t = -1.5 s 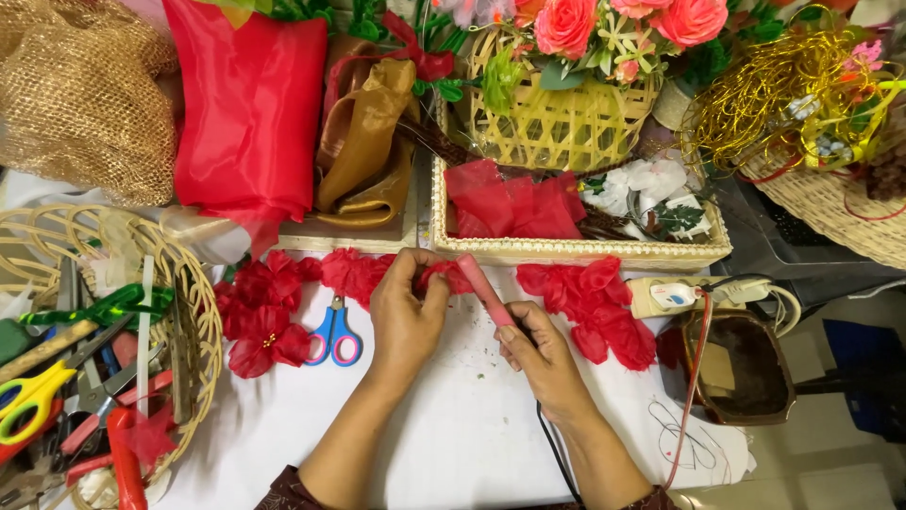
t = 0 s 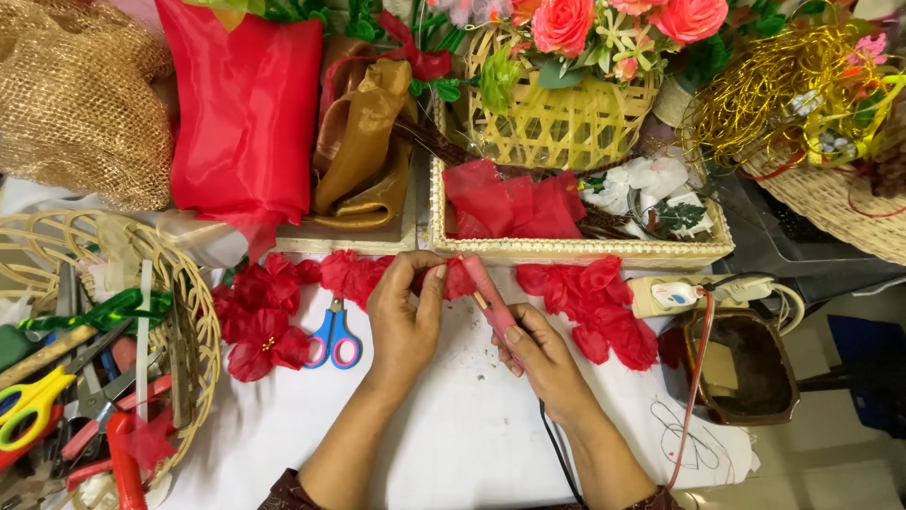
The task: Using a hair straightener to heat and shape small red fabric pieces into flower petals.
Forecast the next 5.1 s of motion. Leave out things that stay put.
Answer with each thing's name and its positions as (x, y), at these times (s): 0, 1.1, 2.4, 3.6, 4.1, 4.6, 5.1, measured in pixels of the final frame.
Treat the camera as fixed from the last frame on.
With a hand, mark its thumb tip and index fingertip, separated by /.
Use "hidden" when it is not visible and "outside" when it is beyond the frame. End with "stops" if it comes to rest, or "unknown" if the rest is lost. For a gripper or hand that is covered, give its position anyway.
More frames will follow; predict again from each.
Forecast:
small red fabric petal: (453, 279) (464, 277) (465, 277) (464, 277) (466, 273) stops

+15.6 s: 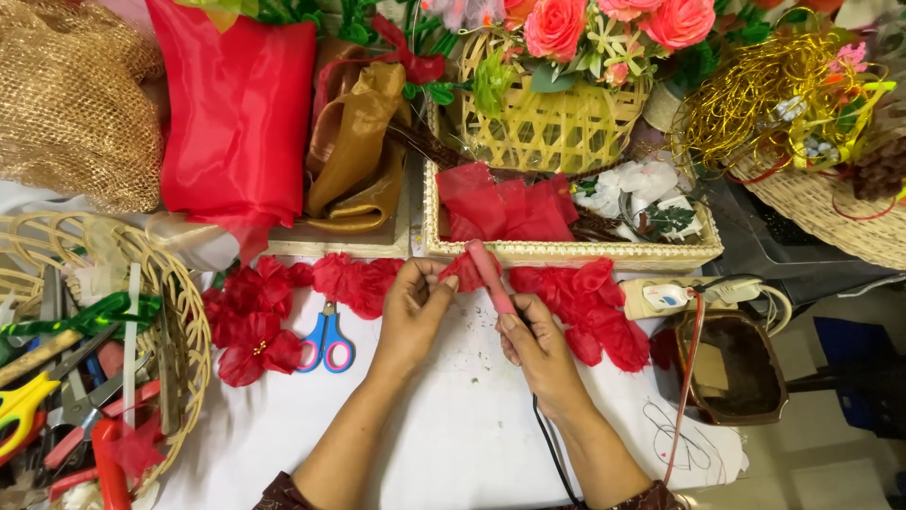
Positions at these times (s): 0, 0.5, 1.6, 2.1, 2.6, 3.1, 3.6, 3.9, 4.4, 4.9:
pink mini hair straightener: (497, 290) (487, 295) (499, 294) (498, 298) (490, 303) (495, 294) (493, 295) (499, 298) (493, 308) (495, 307)
small red fabric petal: (463, 272) (457, 274) (454, 269) (448, 265) (443, 269) (451, 264) (445, 267) stops
left hand: (453, 280)/(449, 274) (435, 279)/(433, 276) (430, 276)/(428, 271) (424, 270)/(423, 265) (423, 267)/(427, 259) (455, 281)/(445, 274) (428, 270)/(428, 262) (423, 267)/(429, 249) (430, 267)/(427, 248) (422, 266)/(421, 249)
right hand: (507, 317)/(498, 306) (501, 325)/(494, 313) (509, 317)/(498, 310) (509, 320)/(498, 315) (506, 326)/(495, 320) (507, 322)/(498, 311) (506, 323)/(495, 313) (513, 320)/(500, 317) (510, 329)/(497, 326) (512, 328)/(498, 325)

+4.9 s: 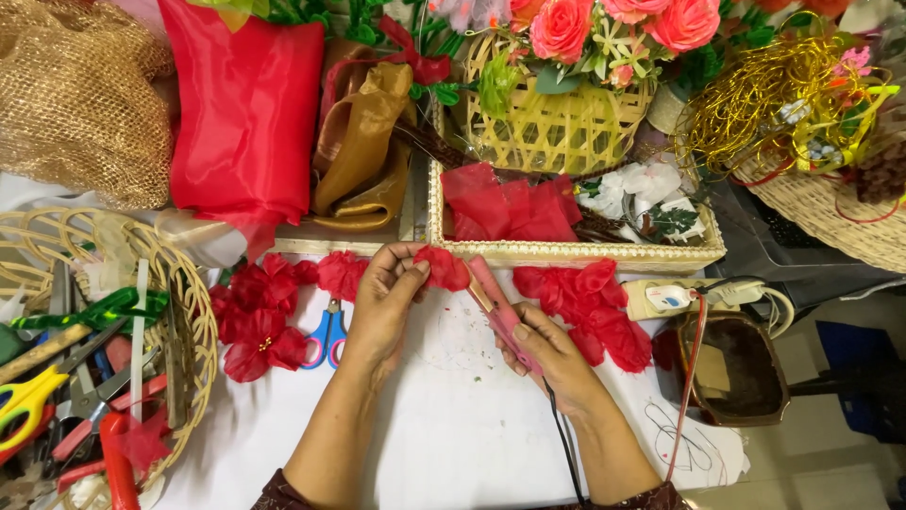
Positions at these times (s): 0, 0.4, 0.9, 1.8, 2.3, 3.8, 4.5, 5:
pink mini hair straightener: (498, 306) (490, 303) (490, 303) (487, 307) (487, 308) (481, 276) (486, 287) (508, 307)
small red fabric petal: (443, 268) (440, 270) (434, 272) (434, 279) (434, 280) (399, 270) (413, 265) (443, 273)
left hand: (427, 264)/(425, 247) (432, 268)/(430, 248) (427, 268)/(418, 246) (428, 272)/(425, 254) (432, 276)/(429, 251) (403, 272)/(386, 241) (421, 275)/(405, 239) (441, 276)/(437, 264)
right hand: (515, 327)/(501, 324) (509, 330)/(497, 322) (508, 330)/(496, 320) (507, 332)/(494, 324) (508, 334)/(495, 326) (495, 298)/(485, 290) (502, 312)/(487, 306) (521, 330)/(509, 326)

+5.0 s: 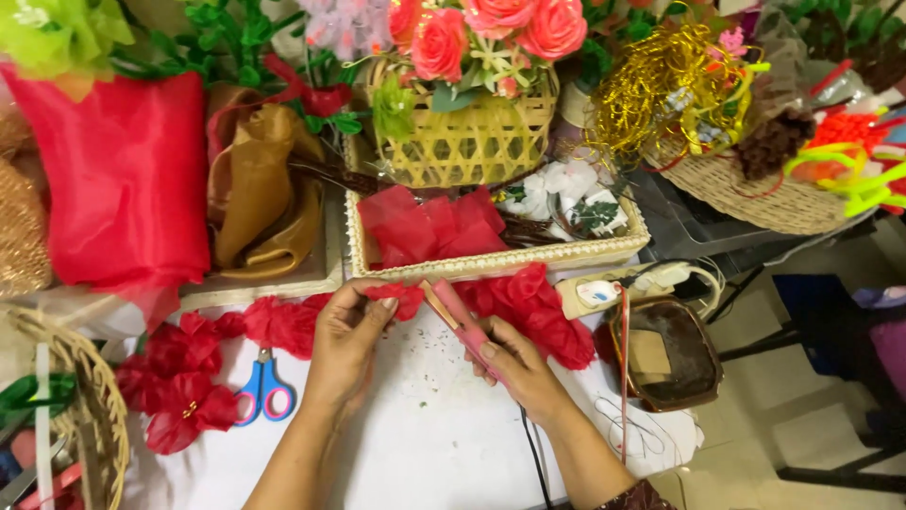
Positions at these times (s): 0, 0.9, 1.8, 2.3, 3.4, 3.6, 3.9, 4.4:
pink mini hair straightener: (464, 324) (491, 325) (468, 308) stops
small red fabric petal: (395, 299) (438, 292) (431, 292) (435, 293) stops
left hand: (392, 301)/(388, 290) (430, 299)/(411, 292) (417, 293)/(410, 293) (423, 297)/(416, 290) (427, 296)/(422, 296) (428, 296)/(424, 294) (425, 298)/(422, 300) (425, 299)/(419, 306)
right hand: (478, 346)/(467, 343) (501, 345)/(488, 338) (482, 336)/(475, 324) stops

